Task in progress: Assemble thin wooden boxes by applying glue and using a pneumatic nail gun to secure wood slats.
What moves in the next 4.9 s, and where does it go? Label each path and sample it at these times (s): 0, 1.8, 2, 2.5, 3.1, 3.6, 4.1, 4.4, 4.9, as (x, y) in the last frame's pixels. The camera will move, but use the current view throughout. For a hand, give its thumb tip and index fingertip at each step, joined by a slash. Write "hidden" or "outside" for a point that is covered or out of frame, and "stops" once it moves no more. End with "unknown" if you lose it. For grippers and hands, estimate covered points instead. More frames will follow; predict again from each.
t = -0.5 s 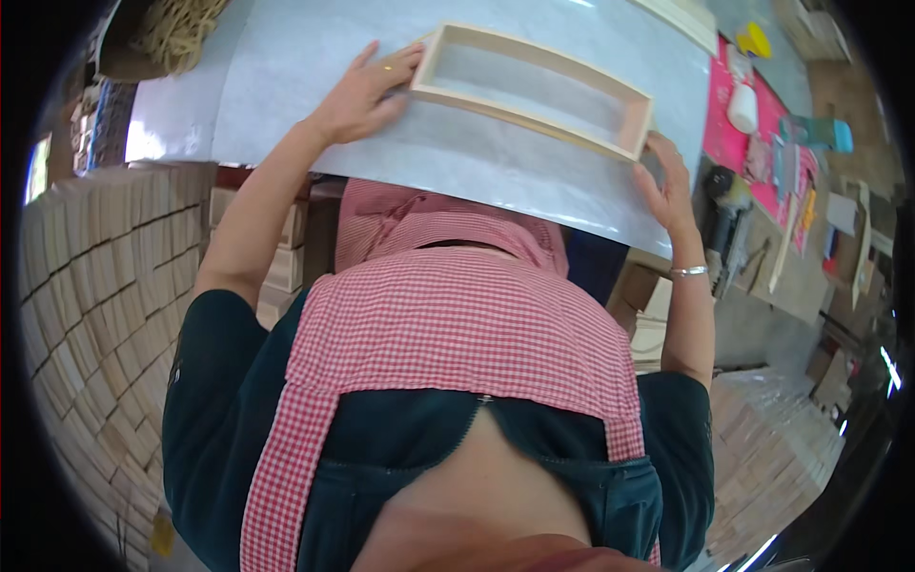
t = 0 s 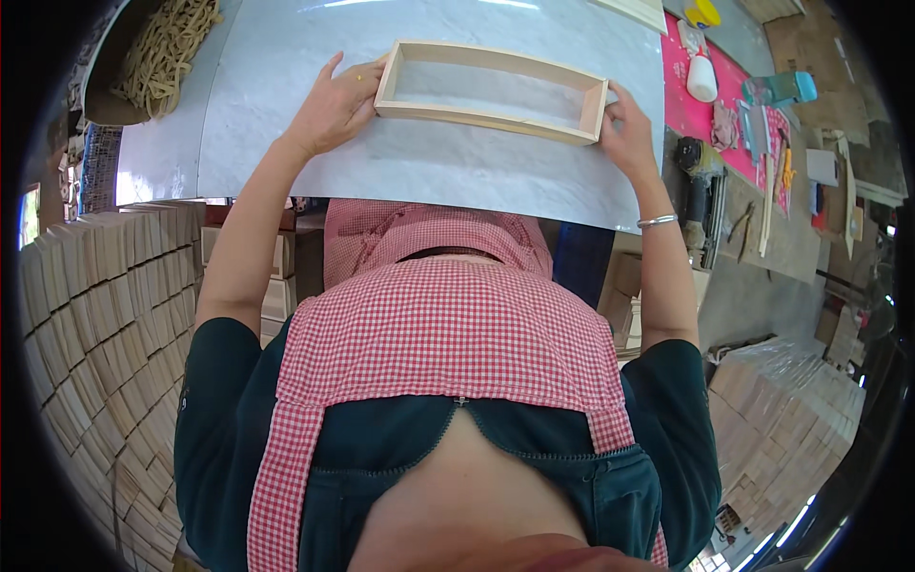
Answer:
rectangular wooden box frame: (493, 89) (467, 95) (464, 97) (473, 95) (474, 94) (475, 98) (476, 96) stops
white glue bottle with red nozzle: (701, 74) (701, 74) (701, 74) (701, 74) (701, 74) (701, 74) (699, 75) (732, 79) (464, 112)
left hand: (372, 96)/(386, 74) (375, 145)/(365, 64) (374, 139)/(366, 63) (391, 134)/(379, 67) (361, 121)/(363, 96) (349, 134)/(346, 108) (294, 149)/(294, 144) (314, 114)/(322, 109) (387, 128)/(371, 103)
right hand: (605, 112)/(605, 83) (577, 150)/(575, 73) (573, 153)/(575, 75) (576, 144)/(585, 81) (589, 136)/(586, 129) (588, 138)/(592, 127) (690, 73)/(711, 89) (731, 87)/(741, 91) (472, 121)/(494, 80)

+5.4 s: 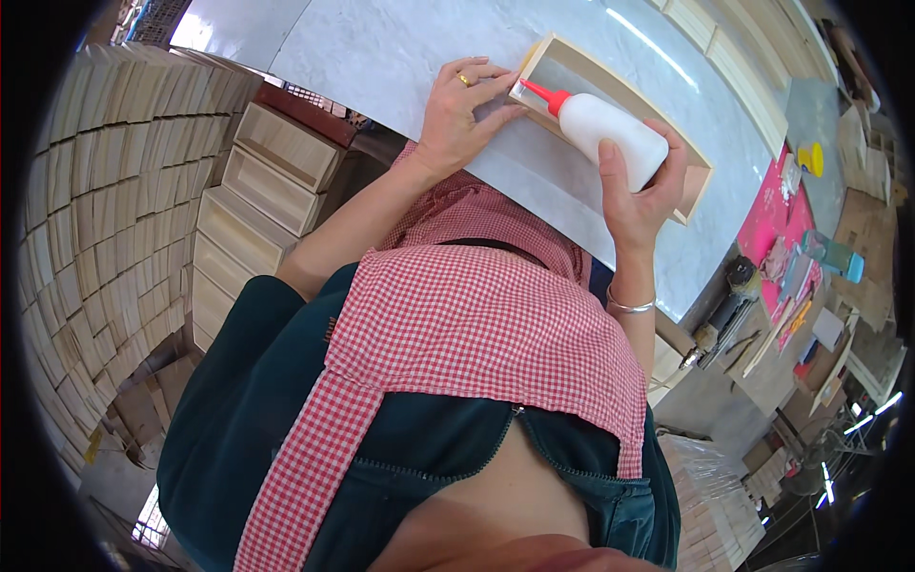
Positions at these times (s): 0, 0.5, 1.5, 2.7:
white glue bottle with red nozzle: (606, 136) (626, 94) (715, 197) (712, 285)
right hand: (600, 147)/(647, 123) (616, 100)/(667, 87) (711, 198)/(746, 203) (712, 287)/(739, 291)

